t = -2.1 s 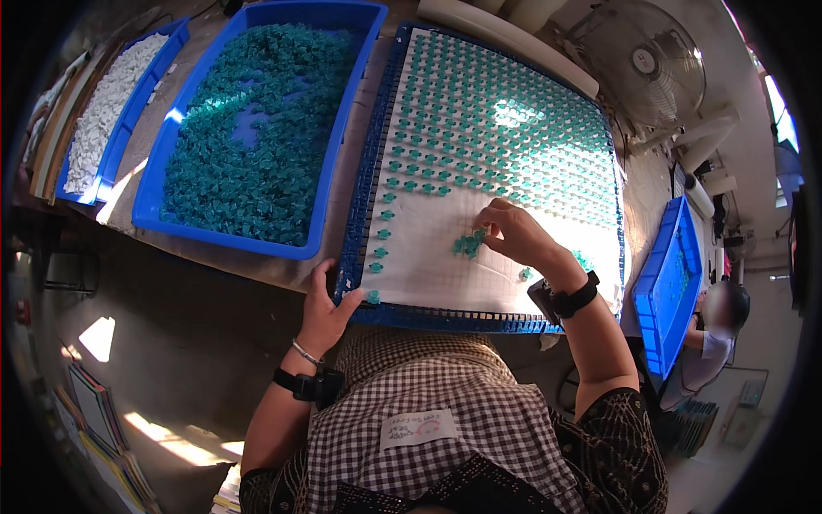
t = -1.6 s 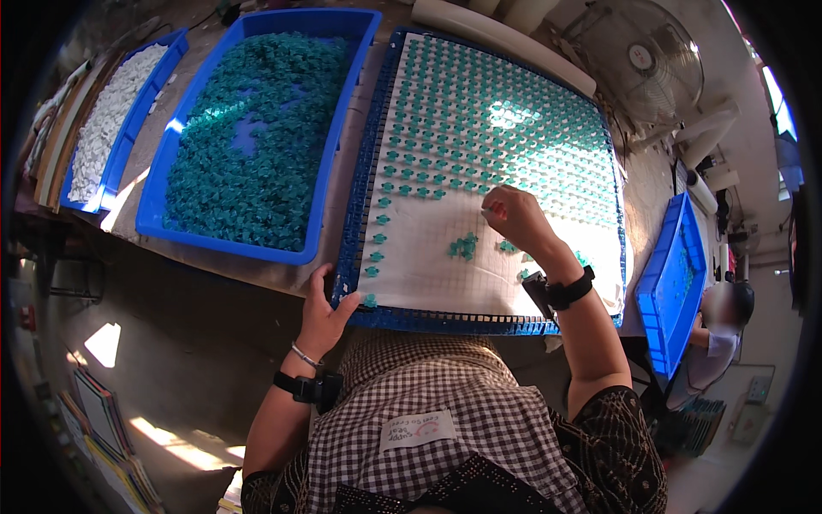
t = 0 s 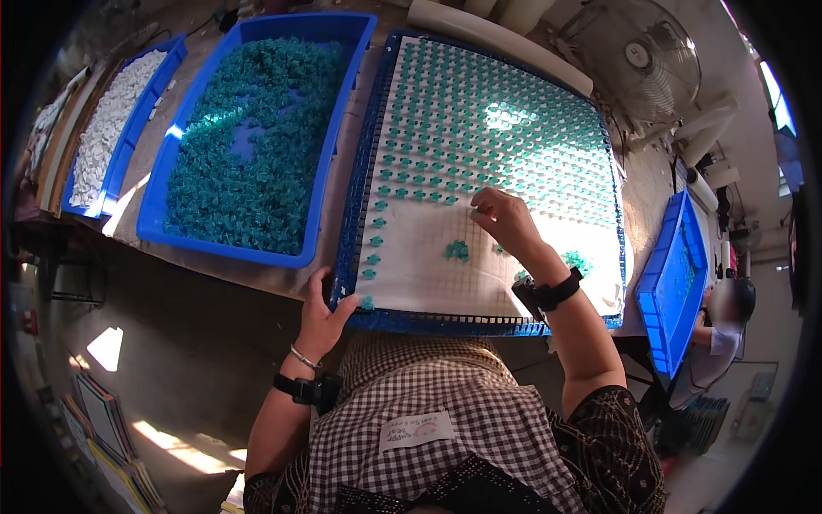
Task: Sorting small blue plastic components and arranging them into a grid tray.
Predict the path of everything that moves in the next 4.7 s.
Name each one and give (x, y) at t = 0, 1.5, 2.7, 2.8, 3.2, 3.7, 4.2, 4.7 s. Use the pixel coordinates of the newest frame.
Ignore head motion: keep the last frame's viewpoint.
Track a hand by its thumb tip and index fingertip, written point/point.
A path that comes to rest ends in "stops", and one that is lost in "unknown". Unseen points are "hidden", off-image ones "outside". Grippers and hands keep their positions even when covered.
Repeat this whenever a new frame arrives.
small teal plastic piece: hidden (451, 242) (496, 205) (489, 197) (486, 202) stops
left hand: (356, 300)/(327, 268) (354, 300)/(324, 270) (371, 294)/(344, 267) (355, 297)/(325, 268) stops
right hand: (476, 216)/(475, 210) (460, 238)/(459, 226) (500, 210)/(503, 204) (490, 202)/(489, 193) (487, 205)/(485, 198) (482, 208)/(480, 200) (499, 226)/(495, 217) (505, 211)/(502, 205)

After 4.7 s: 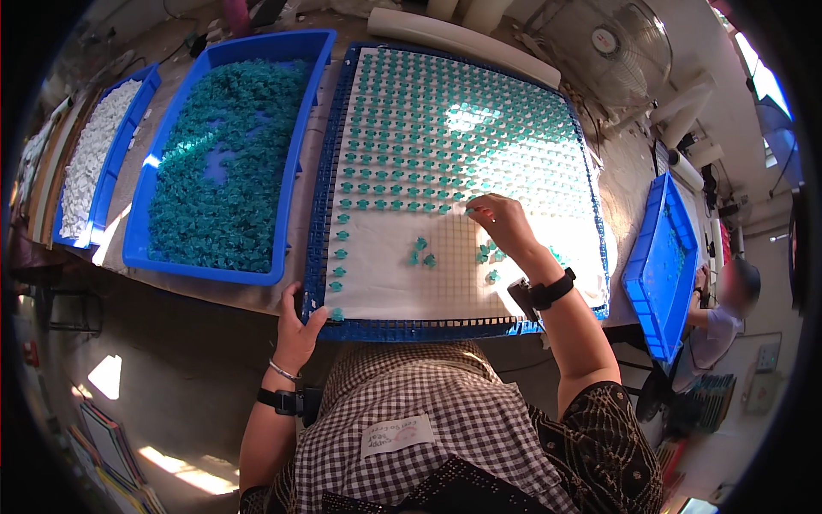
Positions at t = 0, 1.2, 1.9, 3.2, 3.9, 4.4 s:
small teal plastic piece: (470, 211) (485, 224) (477, 212) hidden (461, 216) (461, 216)
left hand: (325, 311)/(301, 284) (341, 298)/(312, 273) (327, 310)/(302, 283) (340, 296)/(322, 274) (292, 281)/(284, 275) (290, 280)/(278, 274)
right hand: (471, 214)/(468, 209) (482, 222)/(479, 217) (478, 217)/(474, 210) (566, 229)/(567, 214) (517, 251)/(511, 238) (490, 236)/(493, 230)

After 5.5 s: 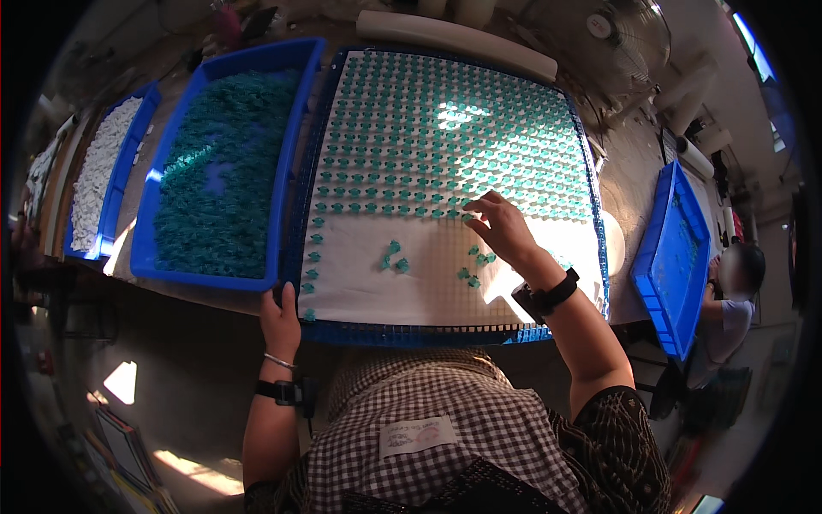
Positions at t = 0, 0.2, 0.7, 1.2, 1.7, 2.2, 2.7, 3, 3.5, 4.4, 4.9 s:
small teal plastic piece: (473, 251) (473, 249) (488, 225) (484, 219) stops
small teal plastic piece: hidden hidden (489, 258) (489, 258) (489, 258) (503, 235) (506, 225) (498, 220) stops
small teal plastic piece: (480, 261) (480, 261) (480, 261) (480, 261) (480, 261) (480, 261) (480, 261) (480, 261) (480, 257) (512, 221) (507, 223)
right hand: (469, 222)/(468, 216) (471, 257)/(472, 244) (483, 229)/(487, 221) (486, 221)/(486, 214) (497, 251)/(490, 240) (501, 240)/(501, 235) (505, 230)/(506, 224) (497, 220)/(495, 215) (480, 267)/(478, 255) (512, 222)/(507, 216) (513, 254)/(512, 239)

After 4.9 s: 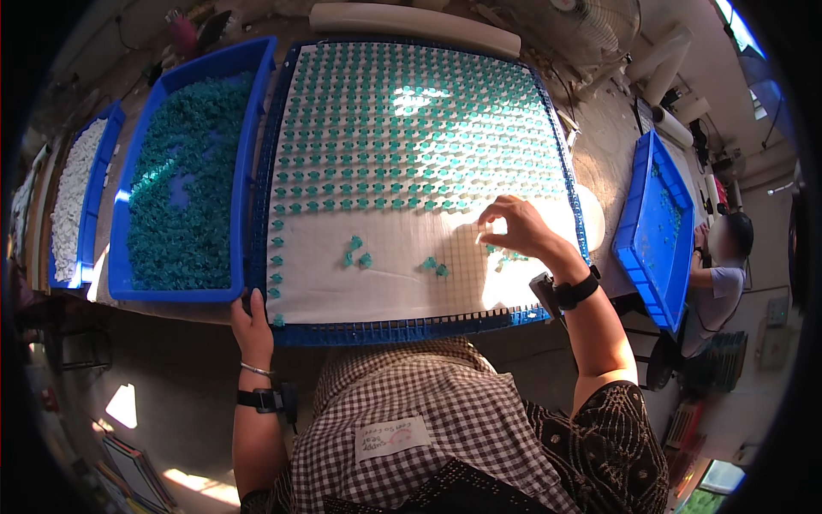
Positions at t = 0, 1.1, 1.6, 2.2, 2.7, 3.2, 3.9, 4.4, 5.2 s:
small teal plastic piece: hidden hidden (511, 236) (516, 214) (515, 205) (502, 203) stops
right hand: (484, 237)/(482, 222) (486, 207)/(483, 202) (500, 239)/(496, 235) (504, 218)/(502, 212) (512, 210)/(514, 199) (501, 205)/(497, 197) (526, 212)/(521, 202) (522, 209)/(515, 201) (516, 208)/(516, 200)

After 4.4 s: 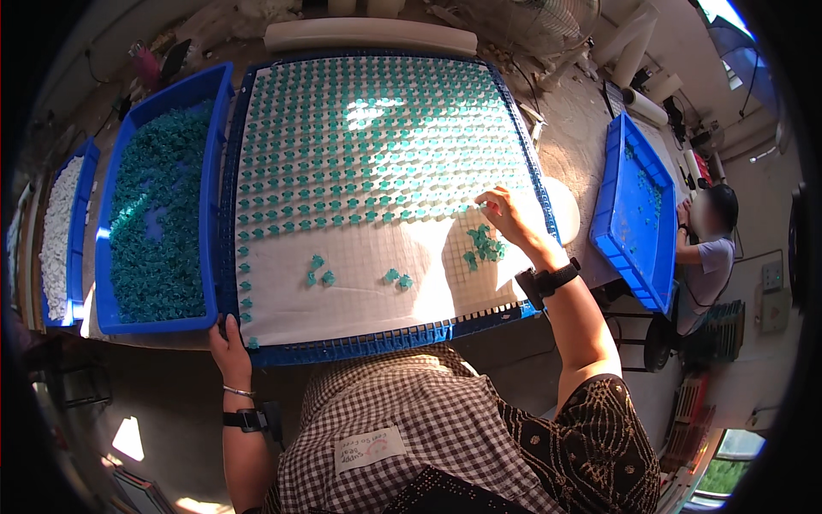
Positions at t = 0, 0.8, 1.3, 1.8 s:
right hand: (488, 209)/(481, 202) (482, 209)/(482, 201) (493, 221)/(486, 210) (500, 218)/(495, 211)

